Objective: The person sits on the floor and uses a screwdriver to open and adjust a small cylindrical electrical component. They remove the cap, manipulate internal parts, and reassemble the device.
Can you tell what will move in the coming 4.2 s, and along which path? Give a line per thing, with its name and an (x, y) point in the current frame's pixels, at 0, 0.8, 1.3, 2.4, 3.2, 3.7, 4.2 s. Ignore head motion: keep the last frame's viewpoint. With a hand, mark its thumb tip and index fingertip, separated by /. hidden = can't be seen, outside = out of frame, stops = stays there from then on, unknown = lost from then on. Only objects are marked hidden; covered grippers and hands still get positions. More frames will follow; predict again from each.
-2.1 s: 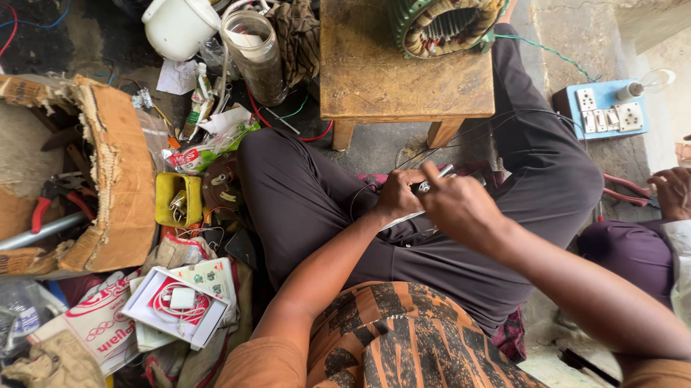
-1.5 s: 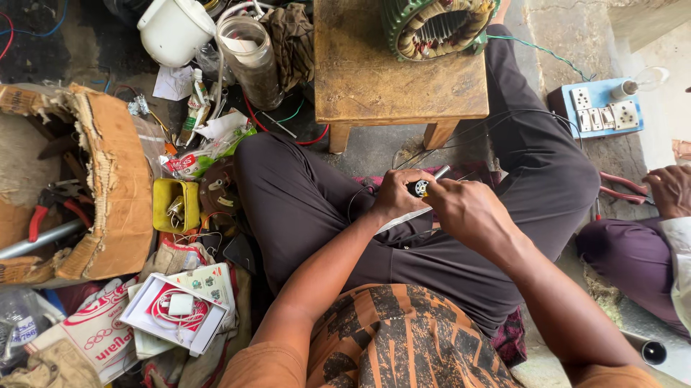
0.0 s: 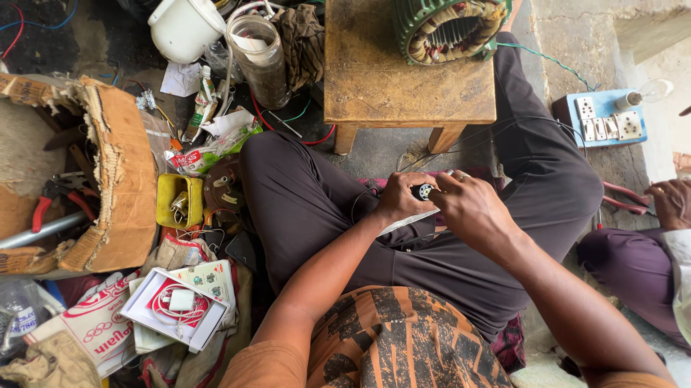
right hand: (442, 209)/(438, 199) (434, 208)/(433, 185) (439, 210)/(432, 188) (442, 200)/(435, 192) (446, 206)/(448, 197) (438, 205)/(445, 195) (449, 201)/(451, 193)

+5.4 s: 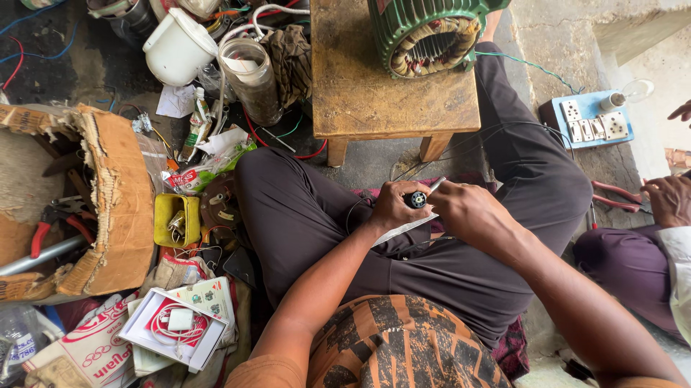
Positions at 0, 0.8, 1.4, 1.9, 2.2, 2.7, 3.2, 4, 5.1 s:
right hand: (445, 214)/(428, 199) (447, 213)/(444, 207) (446, 215)/(446, 206) (443, 218)/(445, 211) (440, 218)/(443, 211) (445, 220)/(443, 208) (446, 221)/(440, 209) (439, 224)/(440, 217) (441, 220)/(441, 212)

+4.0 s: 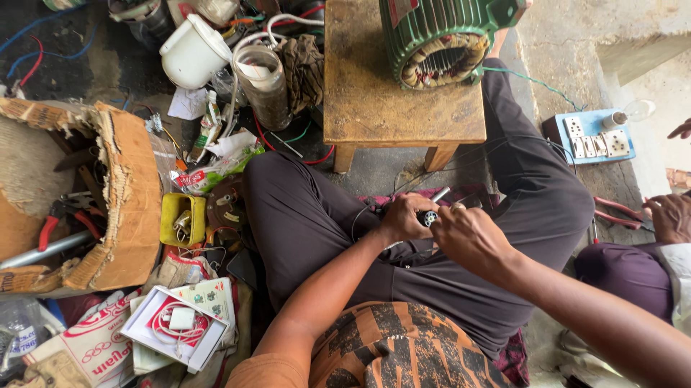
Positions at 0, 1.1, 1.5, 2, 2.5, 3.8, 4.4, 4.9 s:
right hand: (443, 235)/(444, 228) (445, 231)/(445, 223) (452, 229)/(449, 219) (437, 237)/(445, 223) (442, 232)/(448, 225) (445, 232)/(445, 218) (444, 222)/(447, 207) (450, 225)/(443, 216)

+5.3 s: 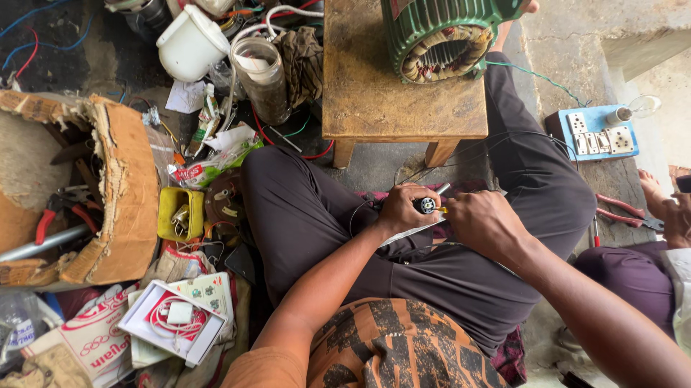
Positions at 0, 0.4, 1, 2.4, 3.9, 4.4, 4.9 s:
right hand: (454, 218)/(454, 214) (452, 219)/(450, 214) (452, 220)/(444, 206) (448, 217)/(447, 208) (446, 214)/(445, 198) (453, 212)/(442, 196) (450, 216)/(437, 200)

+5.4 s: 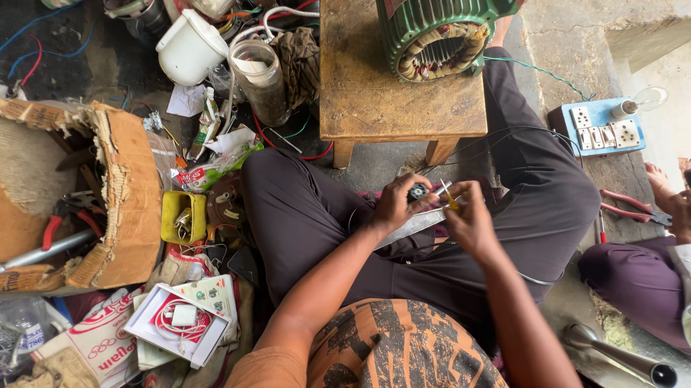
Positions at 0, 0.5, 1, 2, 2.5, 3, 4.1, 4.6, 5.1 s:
cylindrical device body: (412, 195) (405, 190) (410, 189) (422, 192) (423, 192) (427, 191) (436, 198) (423, 210) (413, 203)
black round cap: (418, 191) (409, 185) (414, 184) (379, 162) (375, 162) (382, 146) stops
yellow screwdriver: (450, 200) (429, 198) (431, 199) (442, 202) (446, 201) (451, 201) (463, 202) (452, 208) (484, 208)
left hand: (438, 197)/(427, 186) (428, 192)/(418, 180) (431, 196)/(425, 168) (370, 153)/(398, 156) (365, 154)/(397, 155) (397, 151)/(382, 138) (412, 205)/(426, 166) (444, 225)/(439, 189) (433, 211)/(417, 182)
right hand: (443, 206)/(451, 189) (405, 204)/(414, 189) (407, 202)/(409, 186) (408, 205)/(417, 179) (409, 204)/(418, 180) (412, 204)/(421, 180) (418, 209)/(428, 181) (418, 218)/(426, 187) (463, 223)/(470, 214)

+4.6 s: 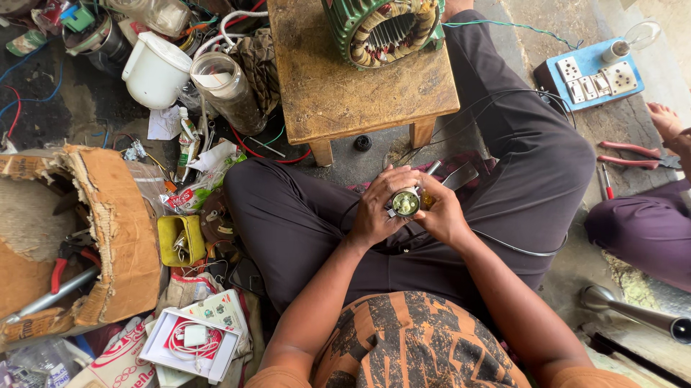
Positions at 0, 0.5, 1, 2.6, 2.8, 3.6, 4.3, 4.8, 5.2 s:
cylindrical device body: (405, 203) (391, 199) (393, 197) (379, 206) stops
yellow screwdriver: (426, 200) (448, 203) (429, 208) (424, 191) (414, 156) stops
red screwdriver: (609, 186) (609, 186) (609, 186) (609, 186) (609, 190) (607, 204) (643, 158) (450, 227) (436, 224)
left hand: (425, 217)/(416, 181) (414, 203)/(391, 177) (406, 205)/(394, 176) (409, 212)/(381, 193) (406, 214)/(380, 191) (399, 213)/(376, 191) (396, 208)/(376, 194) stops
right hand: (403, 211)/(408, 178) (445, 212)/(451, 201) (430, 217)/(428, 204) (445, 178)/(441, 169) (596, 157)/(604, 148) (625, 135)/(648, 121) (631, 185)/(632, 185) (464, 241)/(454, 214) (454, 243)/(443, 216)

